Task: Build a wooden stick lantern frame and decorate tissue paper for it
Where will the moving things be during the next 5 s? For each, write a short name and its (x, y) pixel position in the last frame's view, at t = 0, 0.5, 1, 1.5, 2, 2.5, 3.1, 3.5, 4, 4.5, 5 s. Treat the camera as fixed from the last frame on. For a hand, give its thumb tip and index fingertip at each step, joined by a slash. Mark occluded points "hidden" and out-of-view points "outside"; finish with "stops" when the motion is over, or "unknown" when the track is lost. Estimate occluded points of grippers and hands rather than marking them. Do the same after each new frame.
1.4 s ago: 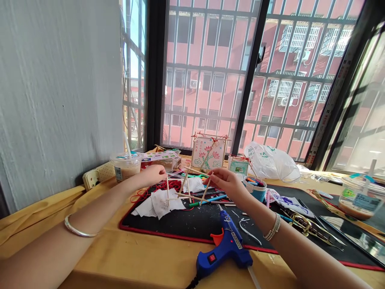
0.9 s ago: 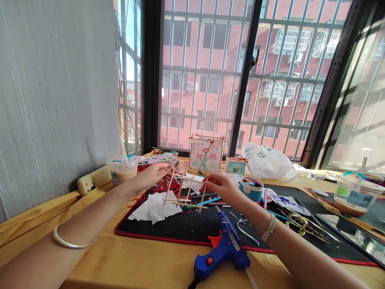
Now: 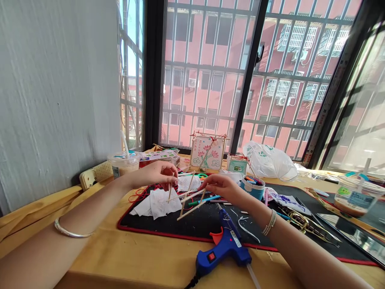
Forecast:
triangular wooden stick frame: (192, 202) (196, 201) (196, 204) (192, 190) (192, 194) (192, 196) (194, 201) (194, 201) (192, 205) (194, 199) (197, 199)
triangular wooden stick frame: (173, 188) (180, 192) (184, 203) (183, 189) (184, 191) (186, 194) (188, 201) (186, 202) (185, 203) (179, 200) (177, 197)
single wooden stick: hidden hidden hidden hidden hidden (214, 174) (191, 191) (193, 188) (186, 191) stops
left hand: (180, 182)/(178, 180) (181, 190)/(180, 187) (189, 208)/(185, 197) (190, 184)/(184, 186) (192, 188)/(183, 189) (196, 191)/(188, 192) (196, 197)/(194, 197) (187, 196)/(196, 195) (185, 192)/(188, 200) (181, 191)/(182, 204) (178, 192)/(188, 197)
right hand: (205, 188)/(202, 188) (205, 183)/(202, 186) (204, 185)/(201, 179) (230, 168)/(223, 165) (231, 195)/(231, 195) (221, 166)/(219, 164) (203, 182)/(206, 184) (205, 186)/(211, 185) (198, 197)/(207, 194) (198, 196)/(199, 192) (199, 191)/(197, 188)

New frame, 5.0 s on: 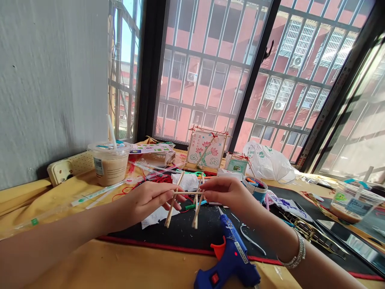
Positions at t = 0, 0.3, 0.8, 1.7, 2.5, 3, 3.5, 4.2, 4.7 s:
triangular wooden stick frame: (198, 205) (198, 205) (200, 205) (206, 206) (204, 203) (204, 201) (201, 199) (200, 198) hidden
triangular wooden stick frame: (174, 201) (175, 201) (176, 197) (173, 200) (173, 198) (174, 198) (174, 196) (172, 190) (163, 187)
single wooden stick: (189, 193) (188, 195) (189, 195) (189, 196) (189, 197) (188, 196) (189, 197) (188, 194) (171, 188)
left hand: (175, 195)/(186, 200) (175, 193)/(184, 197) (175, 195)/(185, 200) (175, 194)/(179, 205) (174, 197)/(179, 210) (172, 198)/(182, 205) (171, 198)/(185, 195) (171, 190)/(179, 195) (158, 181)/(167, 175)
right hand: (201, 195)/(198, 191) (202, 196)/(197, 193) (204, 200)/(199, 193) (204, 200)/(200, 195) (204, 200)/(201, 197) (205, 196)/(200, 196) (201, 201)/(192, 199) (201, 201)/(192, 196) (191, 201)/(179, 193)

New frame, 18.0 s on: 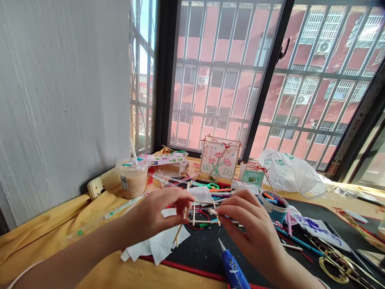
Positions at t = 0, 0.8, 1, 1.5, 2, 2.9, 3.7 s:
triangular wooden stick frame: (182, 217) (186, 228) (186, 228) (187, 228) (187, 227) (185, 225) (184, 223)
single wooden stick: (214, 212) (196, 233) (195, 232) (195, 230) (196, 228) (200, 228) (205, 226)
left hand: (190, 221)/(193, 204) (187, 232)/(193, 218) (187, 232)/(193, 219) (190, 235)/(195, 217) (185, 236)/(191, 222) (174, 230)/(184, 233) (173, 222)/(183, 230)
right hand: (220, 215)/(215, 218) (220, 232)/(206, 232) (219, 232)/(204, 231) (215, 230)/(204, 232) (214, 229)/(203, 235) (211, 233)/(203, 223) (210, 202)/(207, 200)

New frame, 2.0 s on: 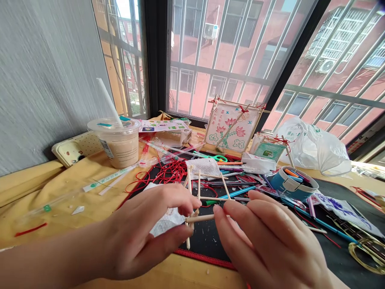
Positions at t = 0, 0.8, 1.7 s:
single wooden stick: (205, 218) (211, 218) (219, 214)
left hand: (187, 229)/(197, 210) (171, 216)/(185, 223) (168, 207)/(184, 220)
right hand: (238, 225)/(215, 226) (236, 237)/(219, 214) (216, 176)/(213, 174)

